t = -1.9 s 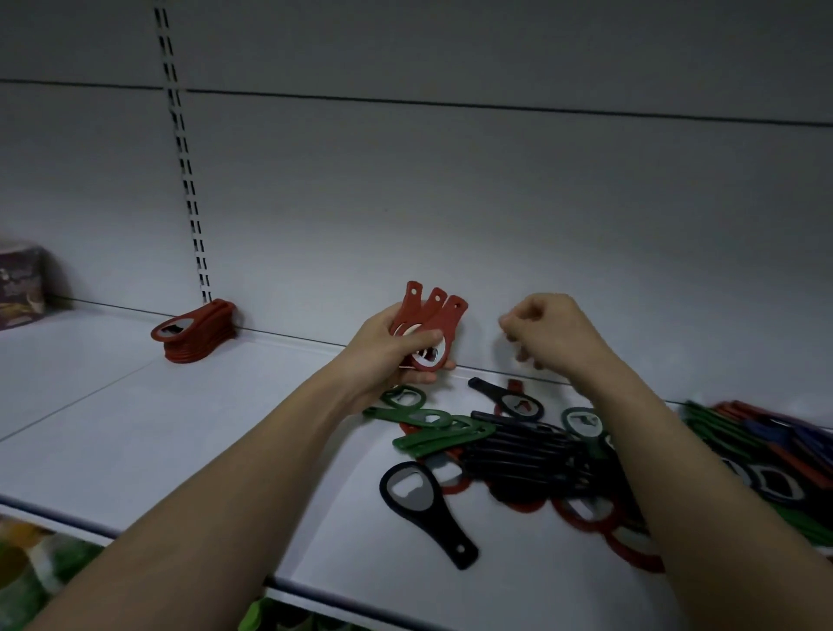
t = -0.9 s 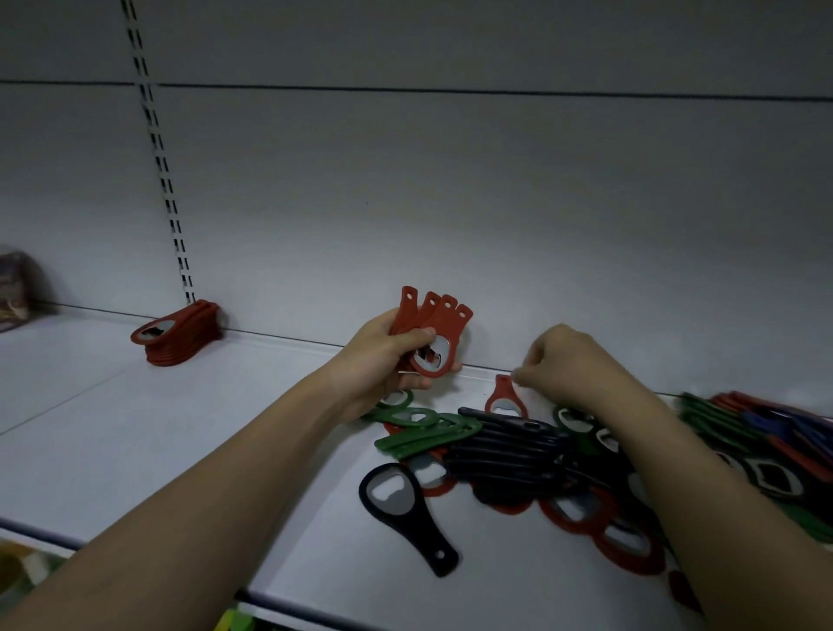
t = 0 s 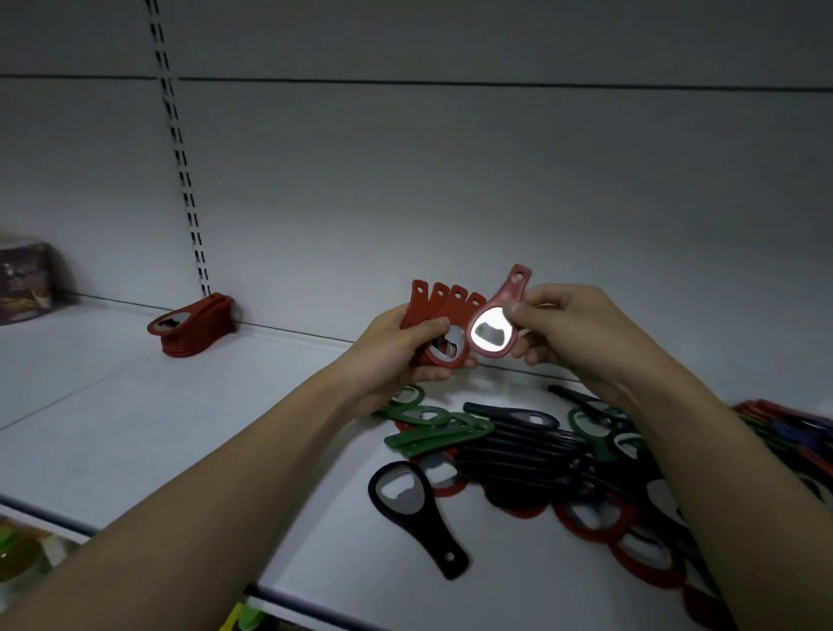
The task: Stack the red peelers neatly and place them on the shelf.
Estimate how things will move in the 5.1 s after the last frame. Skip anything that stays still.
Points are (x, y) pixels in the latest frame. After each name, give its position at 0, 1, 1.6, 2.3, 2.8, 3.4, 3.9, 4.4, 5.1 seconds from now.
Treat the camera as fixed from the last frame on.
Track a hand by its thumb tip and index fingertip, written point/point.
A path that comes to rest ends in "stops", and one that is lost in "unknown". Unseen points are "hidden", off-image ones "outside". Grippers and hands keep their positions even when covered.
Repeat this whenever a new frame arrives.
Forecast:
stack of red peelers: (440, 325) (406, 310) (401, 306) (408, 298) (412, 291) (454, 319) (434, 312) (448, 332) (403, 319)
bunch of green peelers: (439, 433) (468, 397) (482, 401) (503, 407) stops
red peeler: (437, 470) (437, 470) (394, 433) (382, 423) (438, 377) (502, 338) (491, 324) hidden hidden
red peeler: (521, 509) (521, 509) (521, 509) (521, 509) (521, 509) (521, 509) (521, 509) (521, 509) (453, 408)
left hand: (451, 315)/(462, 313) (423, 324)/(428, 299) (404, 292)/(416, 295) (400, 272)/(414, 279) (394, 275)/(422, 277) (443, 300)/(468, 304) (447, 328)/(457, 301) (458, 335)/(470, 314) (445, 307)/(438, 311)
right hand: (508, 308)/(500, 318) (466, 411)/(464, 394) (399, 440)/(414, 421) (380, 431)/(420, 428) (437, 348)/(435, 365) (467, 321)/(467, 321) (497, 301)/(489, 306) (487, 311)/(509, 292) (446, 339)/(458, 354)

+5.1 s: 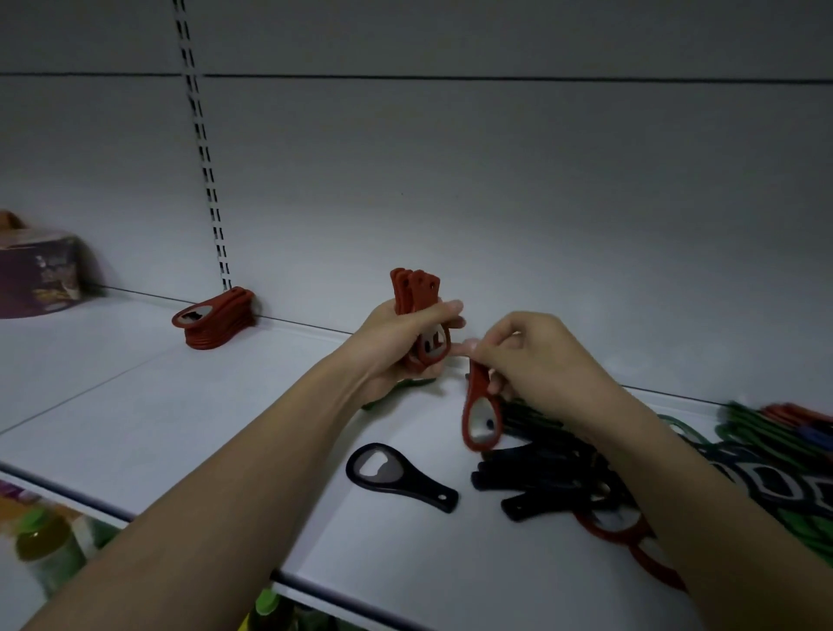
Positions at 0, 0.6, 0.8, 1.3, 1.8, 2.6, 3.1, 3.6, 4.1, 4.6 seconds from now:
stack of red peelers: (422, 316) (468, 332) (522, 362) (529, 418) (484, 398) (627, 340) (557, 351) (553, 338) (599, 338) (564, 335)
red peeler: (480, 406) (494, 325) hidden hidden hidden hidden hidden hidden hidden hidden
red peeler: (612, 520) (612, 520) (612, 520) (615, 522) (578, 488) (648, 324) hidden hidden hidden hidden
red peeler: hidden hidden hidden hidden hidden hidden hidden (641, 497) (677, 321) hidden
left hand: (464, 304)/(456, 308) (514, 363)/(511, 335) (560, 421)/(548, 389) (525, 469)/(519, 432) (556, 404)/(531, 407) (669, 318)/(676, 330) (594, 318)/(592, 329) (578, 320)/(592, 322) (661, 352)/(641, 316) (607, 331)/(597, 312)
right hand: (464, 336)/(476, 351) (507, 275)/(511, 284) (566, 312)/(564, 324) (604, 523)/(603, 511) (573, 469)/(586, 479) (658, 344)/(662, 305) (659, 481)/(641, 467) (624, 478)/(627, 472) (699, 338)/(672, 322) (647, 447)/(639, 430)

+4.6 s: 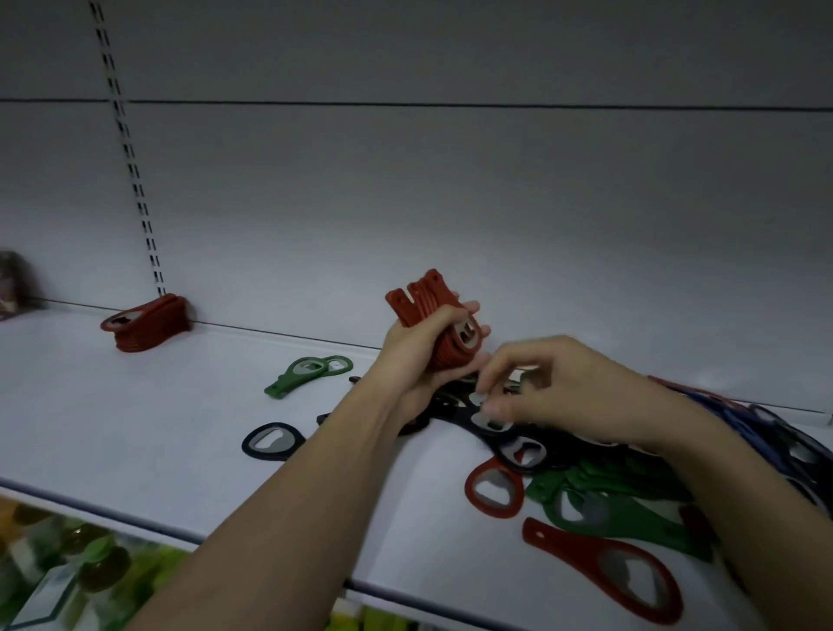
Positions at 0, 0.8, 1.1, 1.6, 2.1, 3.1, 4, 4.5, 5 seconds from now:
stack of red peelers: (440, 320) (419, 323) (415, 321) (486, 344) (502, 357) (313, 350) (202, 341) (205, 337) (208, 328)
red peeler: (495, 488) (475, 466) (516, 328) (510, 332) hidden hidden hidden hidden hidden
left hand: (472, 314)/(468, 300) (434, 286)/(445, 303) (442, 295)/(446, 308) (517, 333)/(519, 326) (538, 383)/(542, 348) (325, 387)/(320, 366) (203, 358)/(186, 338) (223, 325)/(192, 313) (297, 354)/(299, 330)
right hand: (475, 401)/(472, 389) (452, 481)/(455, 442) (529, 321)/(524, 284) (517, 338)/(515, 344) (498, 333)/(506, 282) (339, 306)/(328, 313) (202, 401)/(224, 381) (202, 388)/(223, 370) (320, 328)/(311, 340)

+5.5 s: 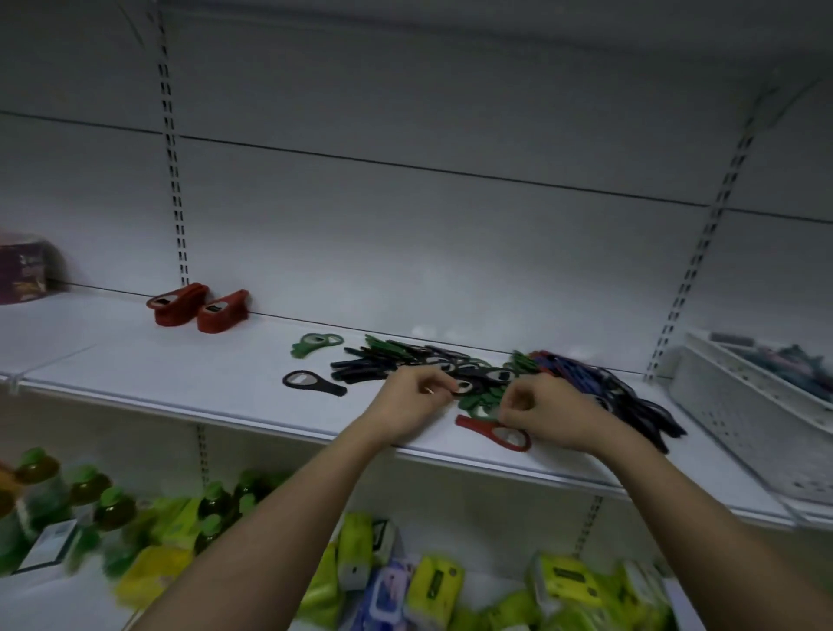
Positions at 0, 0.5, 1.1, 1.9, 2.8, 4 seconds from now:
stack of red peelers: hidden hidden (493, 351) (534, 327) (506, 323) (521, 329)
red peeler: hidden hidden hidden hidden (579, 330) (524, 329)
left hand: (448, 395)/(458, 395) (432, 372)/(442, 391) (493, 323)/(509, 328) (543, 325)/(551, 326) (517, 304)/(526, 304) (532, 318)/(534, 313)
right hand: (494, 416)/(503, 418) (492, 438)/(506, 431) (549, 357)/(543, 367) (558, 339)/(547, 343) (580, 325)/(575, 323) (586, 362)/(572, 361)

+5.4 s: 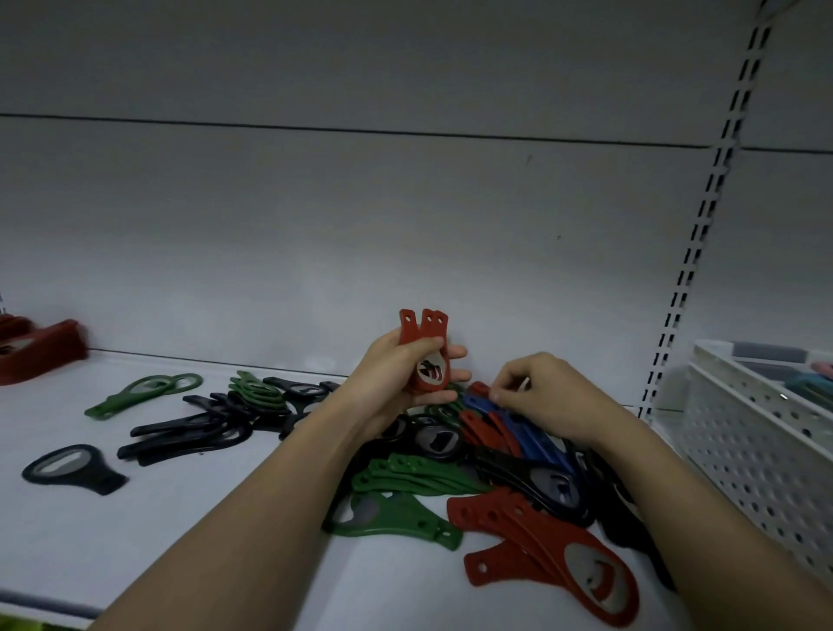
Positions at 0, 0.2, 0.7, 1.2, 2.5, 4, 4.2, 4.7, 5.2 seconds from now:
stack of red peelers: (427, 351) (427, 352) (430, 351) (427, 348) (438, 345) (449, 343) (448, 345) (446, 351) (441, 348)
red peeler: (482, 390) (489, 392) (487, 392) (512, 346) (456, 347) hidden hidden hidden hidden
red peeler: hidden hidden hidden hidden (491, 394) (481, 348) (470, 348) (468, 355) (464, 351)
red peeler: hidden hidden hidden hidden hidden hidden (532, 407) (523, 408) (554, 380)
left hand: (443, 336)/(451, 333) (440, 335)/(452, 332) (442, 337)/(452, 332) (438, 331)/(450, 325) (455, 352)/(455, 331) (470, 357)/(464, 328) (462, 354)/(456, 326) stops
right hand: (493, 392)/(494, 404) (519, 381)/(512, 392) (501, 393)/(495, 397) (514, 339)/(511, 327) (508, 395)/(500, 390) (495, 329)/(490, 337) (566, 336)/(553, 335) (537, 417)/(522, 405) (540, 368)/(540, 358)

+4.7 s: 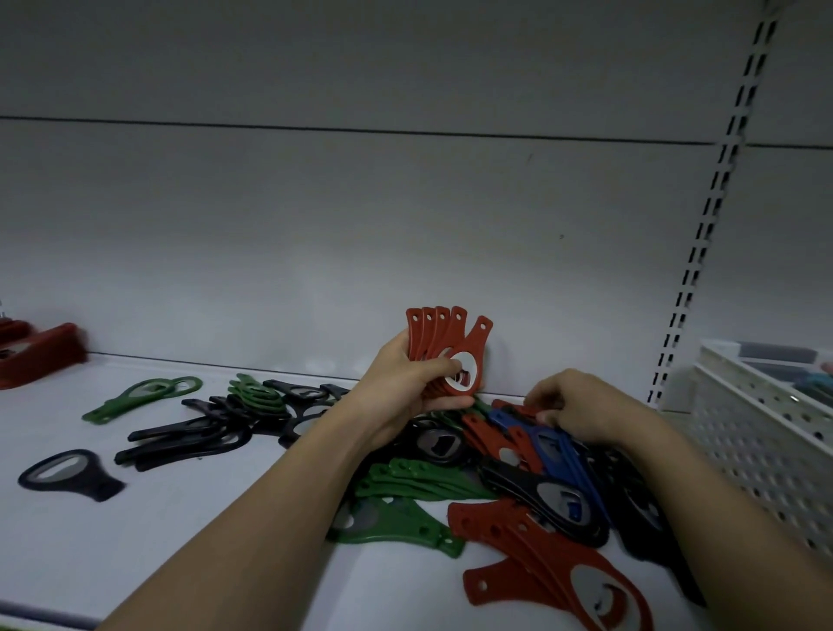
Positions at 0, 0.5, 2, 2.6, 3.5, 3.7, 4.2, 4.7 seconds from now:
stack of red peelers: (448, 353) (443, 350) (432, 351) (422, 350) (416, 341) (413, 337) (447, 357) (432, 346)
red peeler: (526, 410) (557, 382) hidden hidden hidden hidden hidden hidden
red peeler: hidden (517, 411) (525, 409) (546, 397) hidden hidden hidden hidden
red peeler: hidden hidden hidden (489, 437) (488, 434) (493, 446) (498, 369) (452, 337)
left hand: (464, 365)/(462, 339) (461, 360)/(461, 334) (449, 311)/(462, 334) (433, 318)/(448, 331) (445, 331)/(446, 312) (448, 335)/(445, 318) (478, 349)/(484, 345) (467, 351)/(467, 328)
right hand: (541, 418)/(525, 407) (543, 369)/(543, 359) (527, 414)/(521, 404) (551, 379)/(545, 386) (458, 399)/(475, 409) (456, 425)/(475, 419) (501, 315)/(505, 325) (495, 384)/(510, 398)

